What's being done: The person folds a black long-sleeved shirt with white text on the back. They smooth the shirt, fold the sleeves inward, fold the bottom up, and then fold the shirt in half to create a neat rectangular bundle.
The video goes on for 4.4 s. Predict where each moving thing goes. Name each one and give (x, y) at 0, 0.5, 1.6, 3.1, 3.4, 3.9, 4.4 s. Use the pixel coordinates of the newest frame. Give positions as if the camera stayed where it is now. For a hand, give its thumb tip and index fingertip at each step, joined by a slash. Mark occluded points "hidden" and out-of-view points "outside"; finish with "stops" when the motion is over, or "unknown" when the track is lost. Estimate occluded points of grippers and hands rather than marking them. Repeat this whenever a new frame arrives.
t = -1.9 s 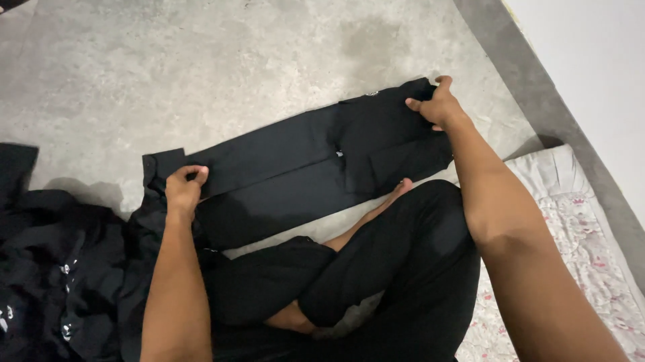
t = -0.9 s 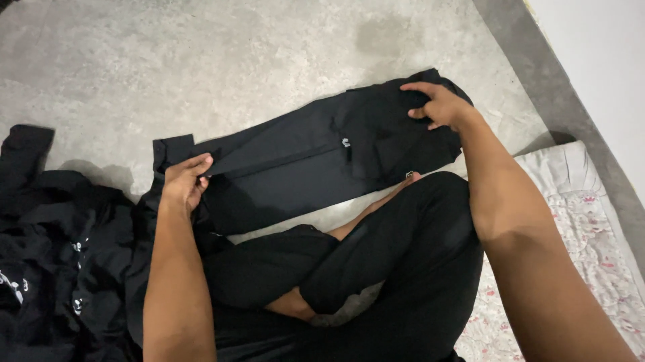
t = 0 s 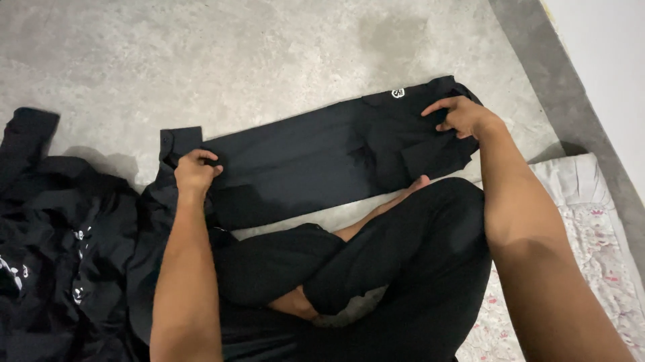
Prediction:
black button-up shirt with small white logos: (338, 157) (339, 154) (338, 149) (347, 148) (360, 139) (369, 133) (368, 131)
left hand: (216, 166)/(212, 158) (277, 154)/(262, 122) (275, 155)/(250, 125) (226, 141)/(219, 143) (221, 129)/(215, 130) (228, 134)/(221, 132) (280, 152)/(261, 121)
right hand: (439, 128)/(428, 113) (357, 131)/(361, 92) (363, 123)/(366, 88) (355, 125)/(361, 85) (374, 129)/(372, 88) (377, 124)/(366, 95) (360, 133)/(363, 96)

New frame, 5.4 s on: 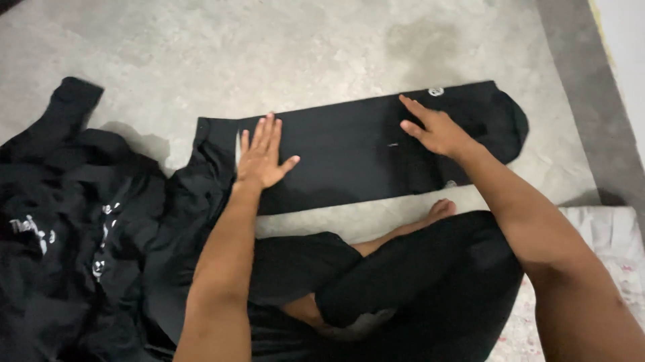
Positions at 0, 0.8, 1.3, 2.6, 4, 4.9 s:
black button-up shirt with small white logos: (378, 149) (370, 152) (366, 149) (372, 150) (369, 151) (402, 120)
left hand: (298, 157)/(279, 122) (392, 184)/(409, 170) (390, 125)/(393, 132) (422, 123)/(419, 92) (306, 151)/(294, 125) (271, 145)/(261, 135)
right hand: (402, 123)/(400, 98) (450, 155)/(442, 143) (476, 111)/(478, 105) (429, 112)/(434, 88) (419, 132)/(450, 93) (435, 117)/(430, 80)

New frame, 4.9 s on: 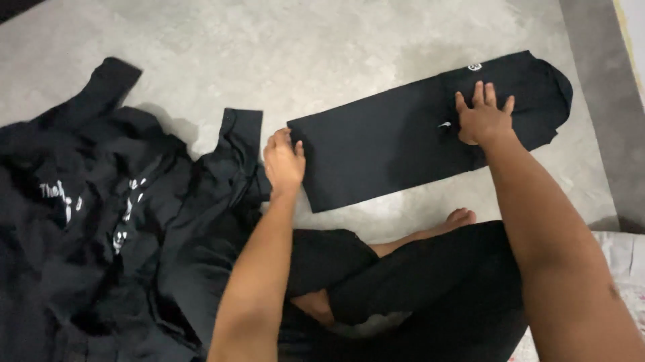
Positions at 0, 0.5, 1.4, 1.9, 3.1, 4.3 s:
left hand: (298, 144)/(289, 132) (307, 159)/(290, 158) (316, 158)/(303, 149) (309, 154)/(300, 139) (320, 161)/(321, 150) (325, 161)/(321, 137)
right hand: (460, 131)/(458, 95) (336, 163)/(331, 144) (339, 158)/(335, 151) (317, 153)/(316, 151) (341, 150)/(352, 137) (325, 208)/(333, 165)

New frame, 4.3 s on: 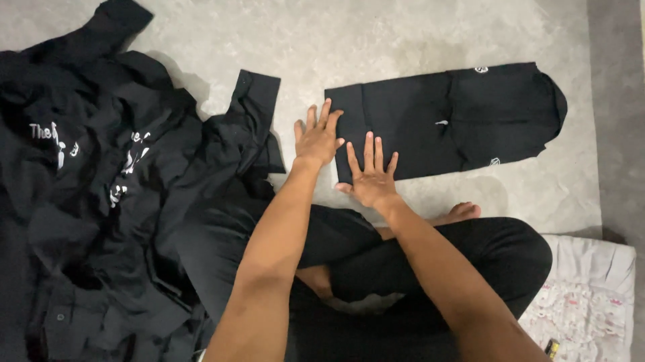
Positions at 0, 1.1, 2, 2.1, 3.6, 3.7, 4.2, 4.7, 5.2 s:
black button-up shirt with small white logos: (445, 123) (447, 123) (428, 127) (433, 127) (383, 130) (382, 132) (386, 132) (384, 130) (369, 130)
left hand: (341, 139)/(339, 113) (338, 133)/(330, 129) (332, 128)/(323, 118) (348, 122)/(339, 117) (302, 114)/(300, 109) (306, 112)/(310, 108) (344, 117)/(324, 108) (327, 112)/(325, 111) (318, 106)/(310, 108)
right hand: (335, 186)/(348, 144) (375, 147)/(377, 137) (343, 133)/(345, 125) (342, 126)/(344, 123) (369, 129)/(373, 127) (371, 131)/(369, 131) (389, 127)/(396, 124) (397, 133)/(401, 130) (379, 132)/(388, 131)

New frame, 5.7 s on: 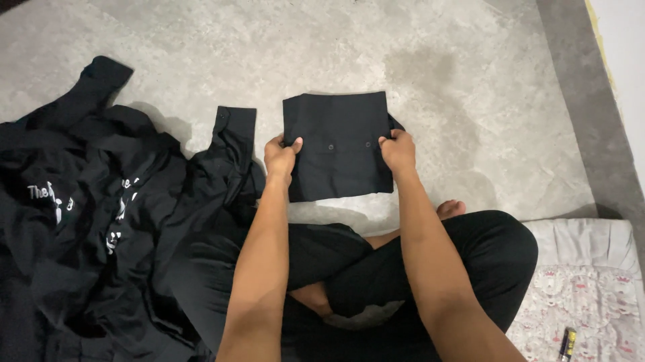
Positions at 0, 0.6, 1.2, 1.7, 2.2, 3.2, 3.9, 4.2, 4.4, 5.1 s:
black button-up shirt with small white logos: (341, 146) (342, 147) (342, 148) (343, 148) (342, 149) (342, 146) (344, 149) (350, 143) (360, 136) (360, 136)
left hand: (302, 139)/(288, 136) (304, 145)/(278, 131) (338, 148)/(314, 118) (346, 157)/(327, 127) (337, 154)/(325, 127) (328, 142)/(322, 122) (322, 140)/(324, 129) (313, 159)/(313, 157) (304, 163)/(295, 159) (311, 173)/(299, 154)
right hand: (380, 138)/(387, 134) (340, 150)/(348, 125) (338, 164)/(353, 132) (339, 162)/(355, 132) (342, 165)/(361, 135) (350, 148)/(370, 125) (319, 187)/(329, 150) (332, 182)/(340, 151) (331, 178)/(353, 141) (328, 206)/(319, 169)

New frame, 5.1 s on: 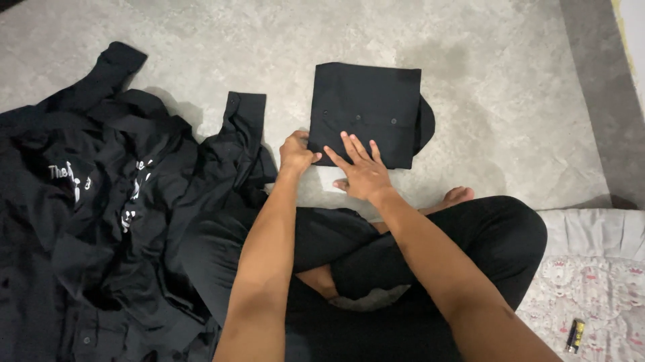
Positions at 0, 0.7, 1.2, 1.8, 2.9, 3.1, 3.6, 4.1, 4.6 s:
black button-up shirt with small white logos: (368, 117) (364, 113) (360, 110) (354, 113) (369, 122) stops
left hand: (318, 154)/(307, 135) (311, 148)/(301, 134) (308, 144)/(299, 130) (299, 136)/(285, 126) (351, 139)/(341, 107) (319, 121)/(290, 100) (336, 128)/(323, 103) stops
right hand: (334, 185)/(326, 148) (332, 186)/(340, 151) (330, 189)/(333, 152) (364, 166)/(371, 161) (336, 153)/(342, 122) (335, 143)/(349, 114) (355, 114)/(370, 82) (356, 122)/(369, 92) (347, 134)/(362, 103)

